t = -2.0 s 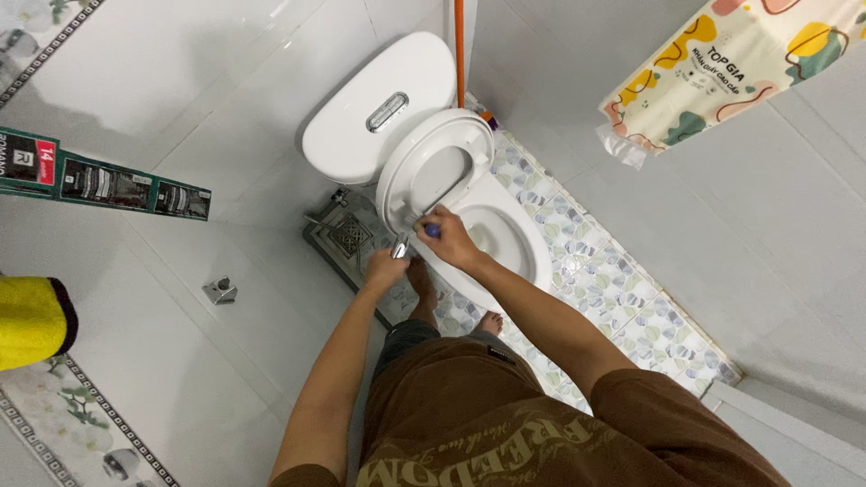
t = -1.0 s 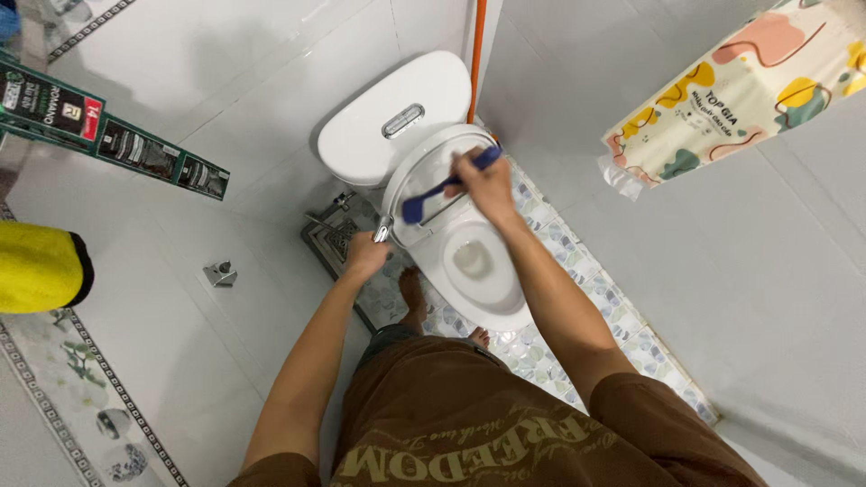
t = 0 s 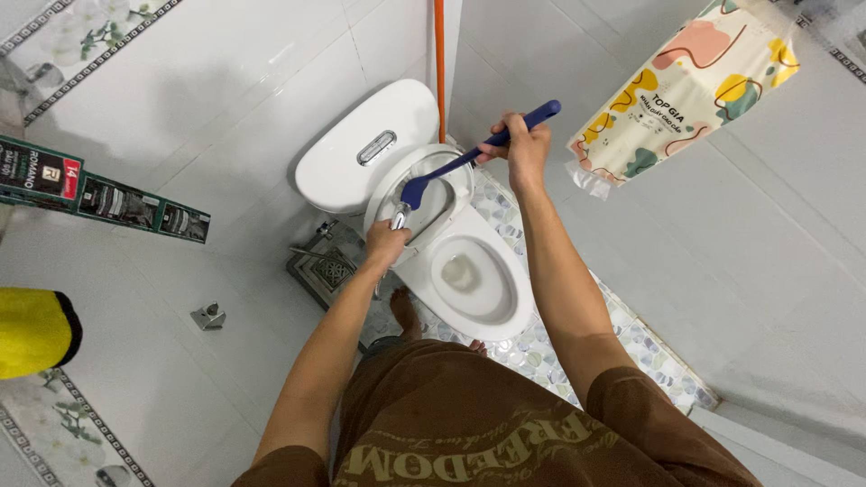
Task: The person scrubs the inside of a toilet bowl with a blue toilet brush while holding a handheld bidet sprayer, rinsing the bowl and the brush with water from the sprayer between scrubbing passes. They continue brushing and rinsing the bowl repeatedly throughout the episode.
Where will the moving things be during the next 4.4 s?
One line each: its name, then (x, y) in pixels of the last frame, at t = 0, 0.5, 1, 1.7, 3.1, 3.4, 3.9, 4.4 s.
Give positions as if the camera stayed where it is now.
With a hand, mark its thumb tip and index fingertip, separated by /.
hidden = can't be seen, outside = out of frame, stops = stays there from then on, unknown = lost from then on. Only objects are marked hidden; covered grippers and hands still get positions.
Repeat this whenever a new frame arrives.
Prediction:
blue toilet brush: (474, 154) (461, 167) (419, 185) (443, 188) (445, 195) (452, 195) (461, 205) (460, 219)
chrome handheld bidet sprayer: (398, 221) (396, 217) hidden hidden (406, 214) (409, 212) (421, 213) (434, 211)
left hand: (407, 233)/(402, 237) (407, 230)/(402, 236) (401, 209)/(406, 228) (406, 231)/(406, 238) (416, 225)/(413, 229) (416, 226)/(411, 233) (431, 226)/(425, 231) (437, 216)/(447, 227)
right hand: (512, 120)/(500, 126) (489, 136)/(475, 147) (402, 214)/(393, 195) (408, 223)/(412, 205) (401, 229)/(408, 215) (416, 220)/(419, 205) (445, 212)/(445, 205) (426, 230)/(436, 224)

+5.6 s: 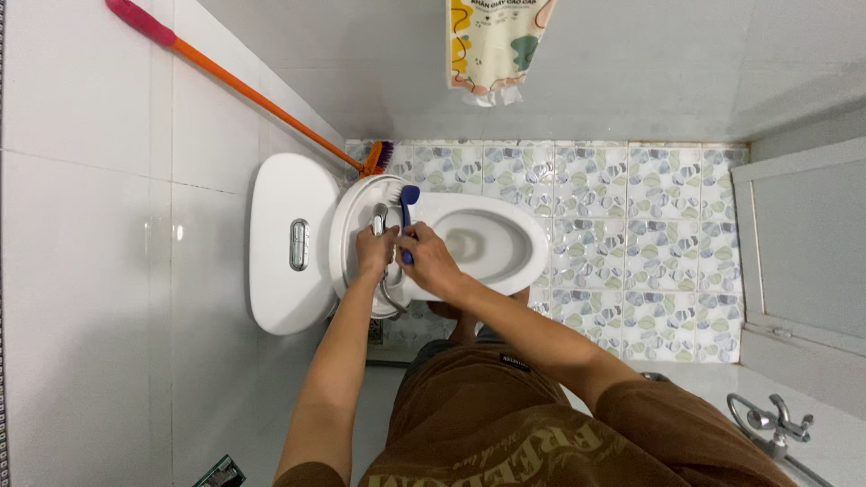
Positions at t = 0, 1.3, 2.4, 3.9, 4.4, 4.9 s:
blue toilet brush: (407, 221) (426, 210) (430, 208) (422, 269) (413, 281) (417, 277)
chrome handheld bidet sprayer: (379, 225) (386, 229) (400, 239) (400, 260) (393, 297) (408, 303)
left hand: (396, 227)/(392, 236) (399, 235)/(396, 245) (413, 248)/(407, 255) (414, 268)/(409, 275) (409, 300)/(403, 310) (423, 307)/(415, 315)
right hand: (399, 258)/(395, 241) (419, 225)/(419, 217) (430, 216)/(427, 210) (421, 250)/(419, 250) (406, 267)/(404, 265) (416, 263)/(413, 262)

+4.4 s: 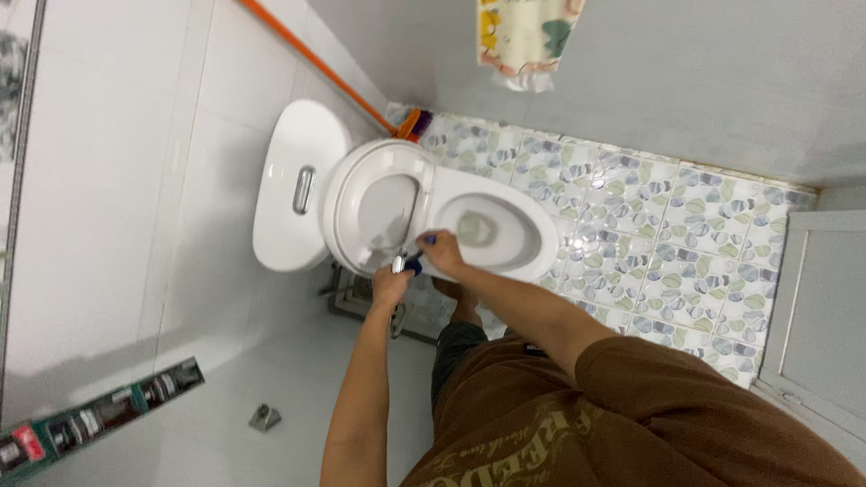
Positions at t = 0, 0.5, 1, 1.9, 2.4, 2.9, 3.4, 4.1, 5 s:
blue toilet brush: (419, 253) (424, 250) (436, 242) (441, 209) (412, 186) (402, 199) (386, 217) (406, 175) (401, 152)
chrome handheld bidet sprayer: (398, 264) (411, 273) (416, 262) (412, 256) (393, 260) (383, 250) (372, 248) (389, 219) (372, 213)
white toilet seat: (383, 210) (383, 210) (383, 210) (383, 210) (383, 210) (383, 210) (383, 210) (383, 210) (373, 195)
left hand: (412, 271)/(404, 279) (424, 281)/(416, 286) (428, 270)/(422, 272) (424, 263)/(419, 272) (408, 266)/(406, 276) (398, 254)/(396, 264) (388, 249)/(388, 259) (403, 227)/(400, 235) (384, 215)/(359, 204)
right hand: (415, 238)/(414, 236) (426, 236)/(424, 234) (441, 229)/(438, 228) (437, 218)/(433, 212) (410, 194)/(405, 191) (391, 191)/(392, 190) (373, 201)/(371, 202) (407, 170)/(402, 167) (397, 115)/(403, 127)

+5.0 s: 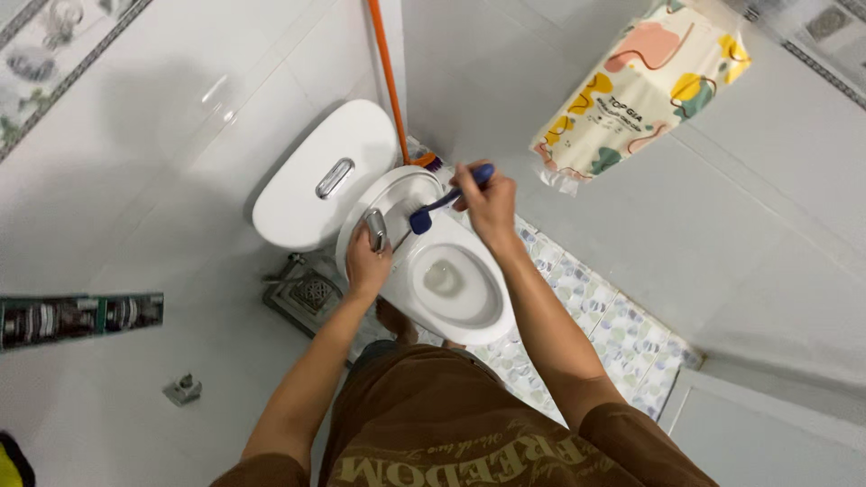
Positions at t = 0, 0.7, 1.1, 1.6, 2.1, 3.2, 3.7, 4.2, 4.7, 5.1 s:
blue toilet brush: (448, 198) (461, 210) (494, 207) (500, 235) (495, 254) (496, 262) (500, 268) (472, 255) (456, 260) (442, 256)
chrome handheld bidet sprayer: (377, 233) (396, 217) (433, 244) (487, 298) (453, 283) (420, 257) (414, 264) (405, 262) (409, 255) (411, 263)
white toilet seat: (396, 219) (394, 226) (424, 250) (446, 274) (458, 284) stops
left hand: (388, 239)/(370, 220) (400, 240)/(374, 205) (429, 263)/(422, 248) (483, 312)/(483, 302) (463, 296)/(453, 290) (433, 275)/(423, 278) (432, 281)/(414, 283) (419, 279)/(403, 284) (416, 271)/(406, 276) (415, 279)/(406, 284)
right hand: (461, 167)/(458, 178) (453, 168)/(463, 178) (501, 198)/(499, 188) (517, 256)/(512, 240) (515, 284)/(510, 268) (522, 279)/(521, 278) (521, 286)/(518, 284) (483, 280)/(482, 269) (458, 273)/(452, 273) (441, 289)/(444, 271)

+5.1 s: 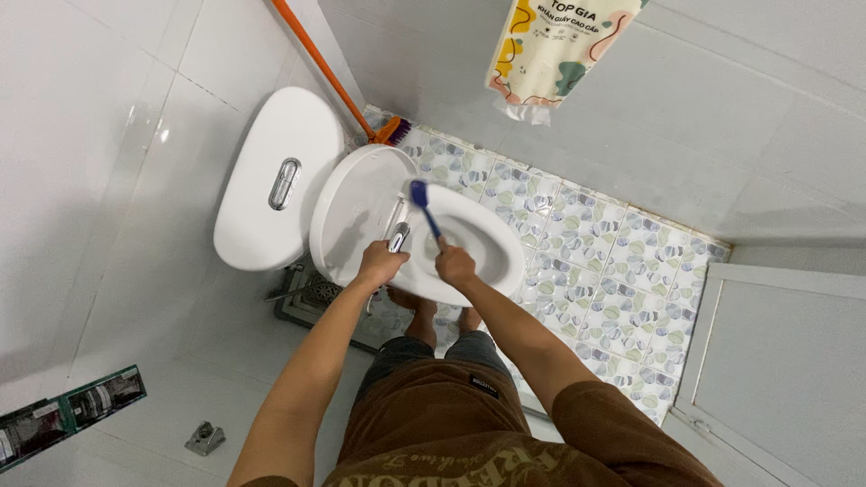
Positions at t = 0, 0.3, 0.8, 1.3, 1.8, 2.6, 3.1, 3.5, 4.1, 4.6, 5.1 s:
blue toilet brush: (430, 222) (440, 221) (452, 228) (460, 230) (443, 242) (432, 243) (418, 279) (434, 269) (428, 276) (417, 278) (435, 281)
chrome handheld bidet sprayer: (398, 239) (400, 236) (407, 236) (410, 242) (396, 245) (385, 272) (393, 283) (402, 285) (400, 275) (393, 282) (404, 283)
left hand: (406, 255)/(399, 262) (408, 249)/(400, 256) (415, 251)/(406, 257) (417, 259)/(408, 264) (405, 264)/(394, 272) (398, 284)/(392, 289) (402, 297)/(397, 297) (411, 299)/(405, 298) (409, 289)/(403, 291) (405, 295)/(399, 302) (412, 298)/(406, 304)
right hand: (439, 256)/(438, 236) (455, 254)/(451, 236) (466, 263)/(462, 245) (475, 267)/(471, 245) (464, 279)/(459, 258) (467, 265)/(449, 249) (458, 299)/(444, 280) (450, 287)/(444, 281) (419, 284)/(420, 290) (407, 301)/(410, 312) (435, 308)/(441, 310)

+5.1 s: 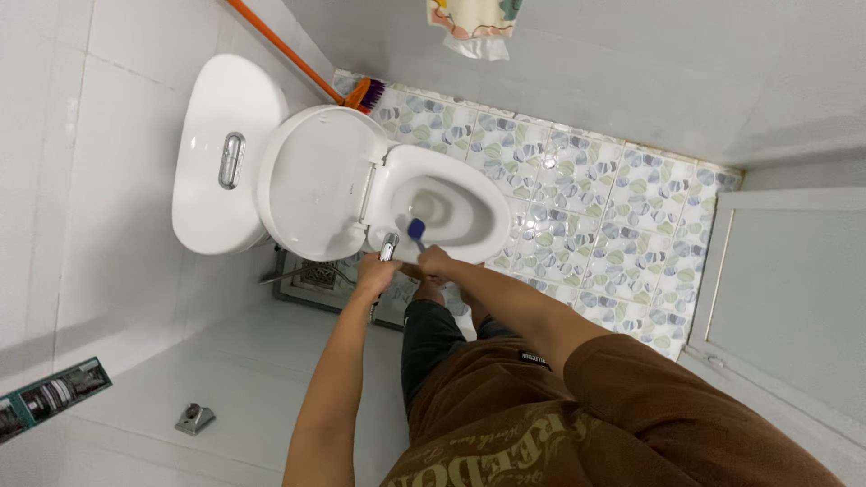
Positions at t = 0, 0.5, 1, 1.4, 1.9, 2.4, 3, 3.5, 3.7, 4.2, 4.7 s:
blue toilet brush: (421, 243) (432, 247) (436, 248) (430, 248) (410, 247) (420, 252) (473, 256) (501, 249) (517, 230) (515, 222) (520, 233)
chrome handheld bidet sprayer: (388, 249) (381, 249) (381, 249) (380, 252) (383, 254) (386, 254) (444, 251) (478, 233) (483, 228) (485, 239) (493, 240)
left hand: (398, 264)/(393, 270) (389, 264)/(382, 269) (385, 269)/(377, 272) (387, 270)/(378, 273) (393, 270)/(385, 274) (386, 272)/(378, 276) (442, 266)/(434, 268) (476, 249)/(470, 251) (482, 244)/(474, 249) (486, 254)/(477, 256) (492, 257)/(483, 255)
right hand: (423, 271)/(430, 272) (423, 262)/(428, 275) (421, 259)/(426, 271) (418, 266)/(423, 275) (411, 272)/(416, 278) (424, 272)/(426, 274) (476, 276)/(468, 256) (522, 270)/(520, 265) (541, 251)/(542, 249) (547, 244)/(539, 240) (544, 241)/(539, 238)

